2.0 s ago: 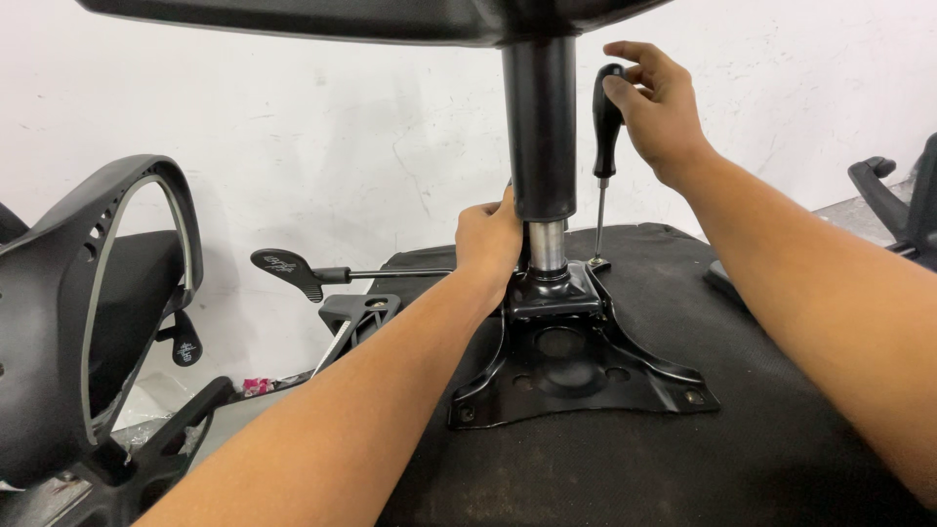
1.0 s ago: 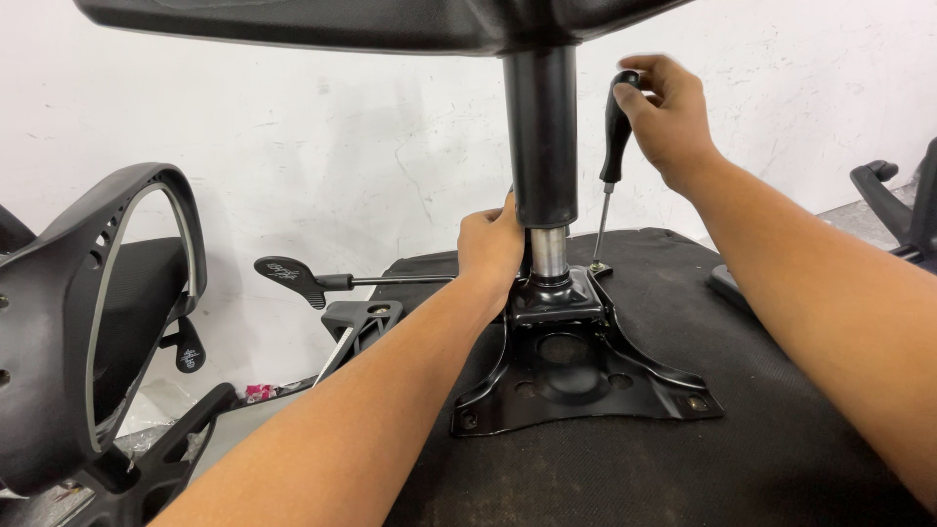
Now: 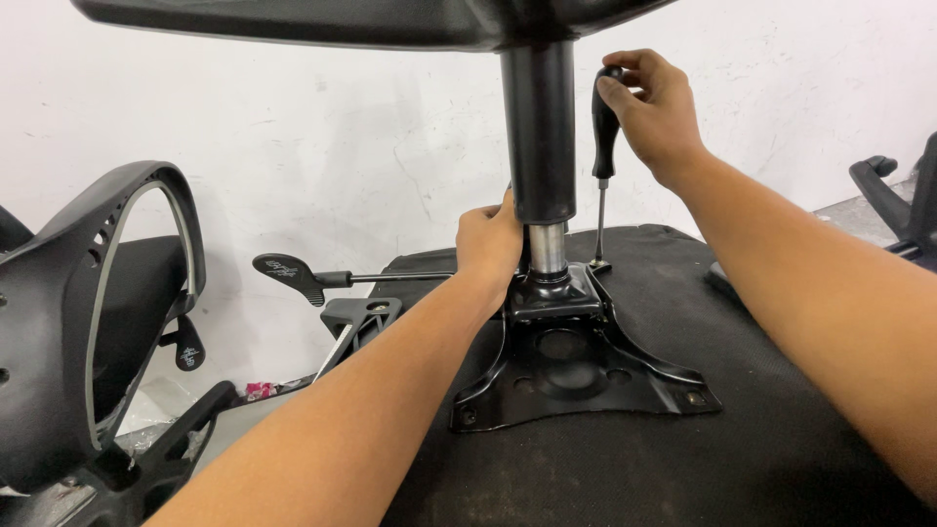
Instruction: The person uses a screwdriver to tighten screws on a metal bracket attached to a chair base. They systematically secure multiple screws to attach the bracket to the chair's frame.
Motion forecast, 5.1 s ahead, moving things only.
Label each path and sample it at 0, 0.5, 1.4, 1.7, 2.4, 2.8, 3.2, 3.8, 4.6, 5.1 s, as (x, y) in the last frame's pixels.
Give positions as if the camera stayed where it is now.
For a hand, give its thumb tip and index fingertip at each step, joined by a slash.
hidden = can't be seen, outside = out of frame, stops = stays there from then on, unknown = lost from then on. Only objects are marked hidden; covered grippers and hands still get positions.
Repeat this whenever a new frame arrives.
right hand: (599, 82)/(606, 64) (615, 75)/(618, 72) (608, 80)/(610, 64) (609, 80)/(612, 54) (607, 91)/(624, 72) (613, 90)/(622, 64) (621, 90)/(622, 63) (601, 104)/(619, 64) (602, 100)/(608, 60) (597, 95)/(608, 64)

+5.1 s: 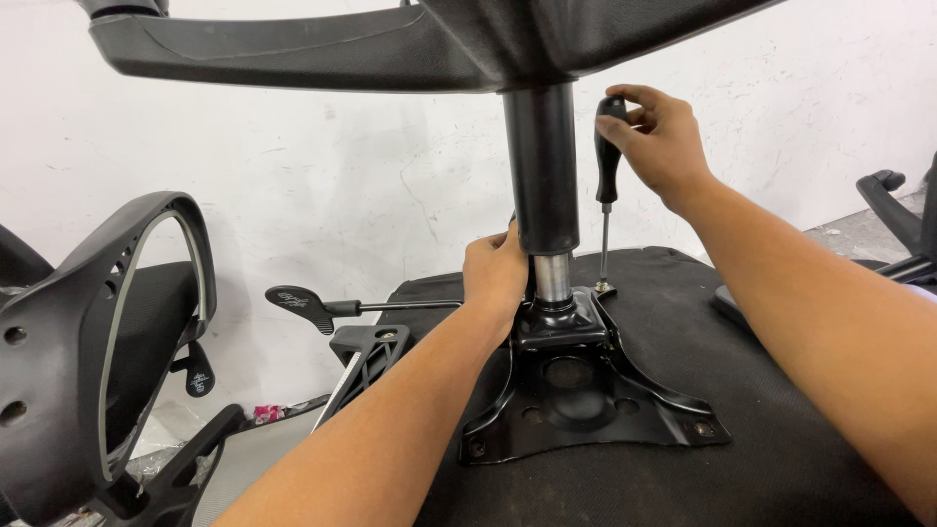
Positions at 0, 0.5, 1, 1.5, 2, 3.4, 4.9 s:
right hand: (596, 124)/(606, 93) (600, 126)/(616, 95) (598, 128)/(619, 97) (607, 127)/(617, 98) (616, 118)/(622, 89) (614, 118)/(628, 89) (600, 116)/(616, 93)

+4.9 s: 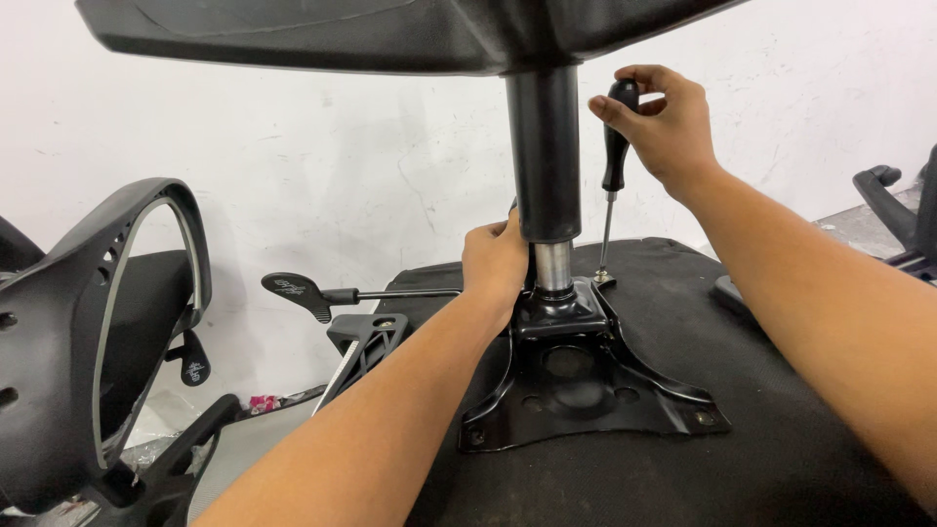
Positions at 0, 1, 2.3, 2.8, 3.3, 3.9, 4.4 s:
right hand: (602, 104)/(619, 81) (605, 102)/(628, 80) (622, 82)/(611, 74) (626, 81)/(622, 66) stops

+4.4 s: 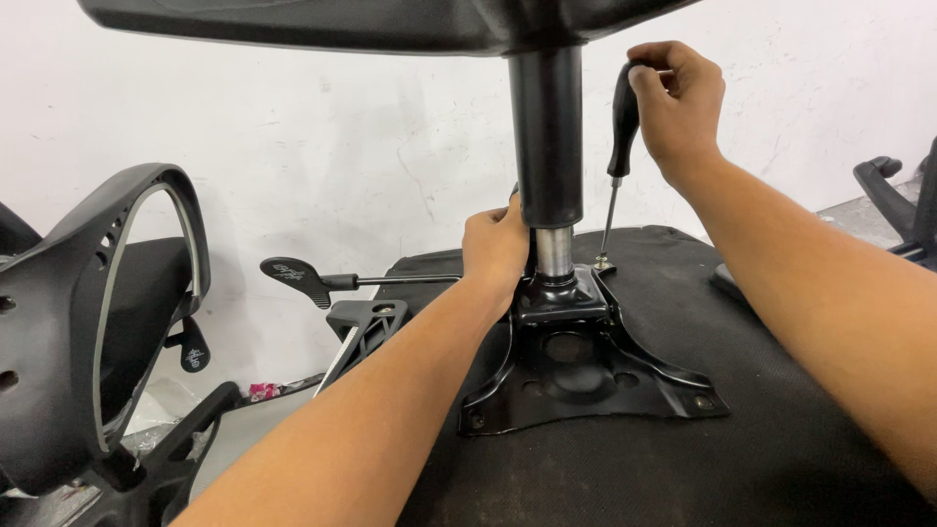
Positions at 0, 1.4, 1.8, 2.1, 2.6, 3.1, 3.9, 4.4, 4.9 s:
right hand: (633, 71)/(630, 55) (628, 71)/(634, 60) (623, 67)/(628, 62) (624, 65)/(616, 62) (619, 67)/(619, 59) (620, 66)/(616, 60) (620, 60)/(609, 49) (623, 57)/(612, 45) (622, 73)/(625, 46)

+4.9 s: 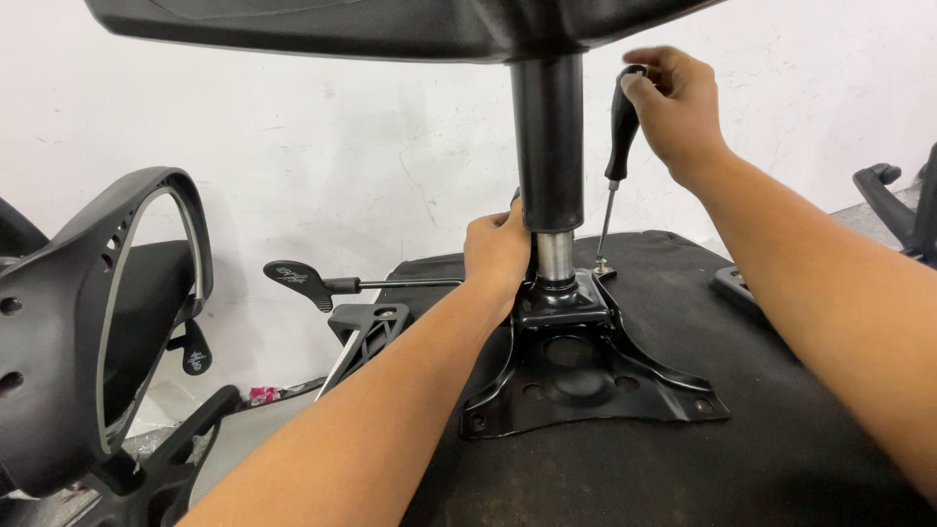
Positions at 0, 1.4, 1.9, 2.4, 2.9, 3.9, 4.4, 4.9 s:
black-handled screwdriver: (618, 158) (622, 158) (617, 157) (622, 160) (625, 156) (685, 258) (687, 249) (653, 239)
left hand: (527, 193)/(544, 238) (530, 191)/(544, 238) (529, 191)/(544, 240) (529, 190)/(543, 242) (527, 189)/(542, 240) (529, 192)/(542, 233) (522, 193)/(540, 235) (492, 229)/(503, 229)
right hand: (624, 79)/(627, 53) (606, 102)/(631, 71) (608, 109)/(625, 69) (619, 100)/(633, 68) (624, 84)/(627, 58) (604, 270)/(601, 267) (595, 249)/(610, 251) (557, 210)/(578, 222)

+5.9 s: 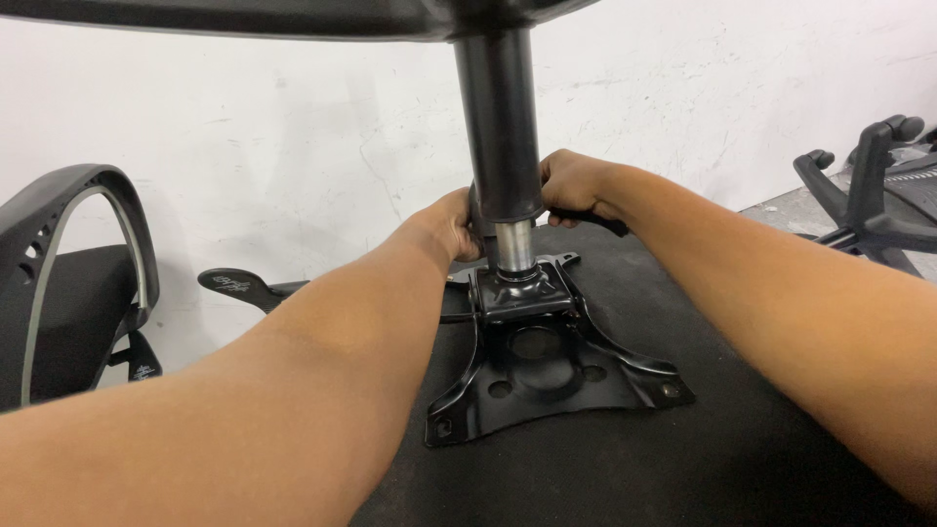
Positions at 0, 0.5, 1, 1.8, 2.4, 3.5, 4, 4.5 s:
black-handled screwdriver: (612, 225) (630, 174) (544, 86) (451, 193) (444, 193) stops
left hand: (488, 193)/(489, 206) (415, 223)/(431, 207) (413, 240)/(422, 238) (441, 220)/(442, 222) (450, 235)/(439, 237) (451, 270)/(437, 271) (454, 265)/(443, 263) (452, 271)/(442, 272)
right hand: (517, 205)/(527, 212) (563, 117)/(570, 129) (519, 100)/(526, 62) (449, 138)/(466, 137) (443, 151)/(448, 105) (436, 137)/(431, 100) (421, 132)/(426, 93) (414, 141)/(439, 97)

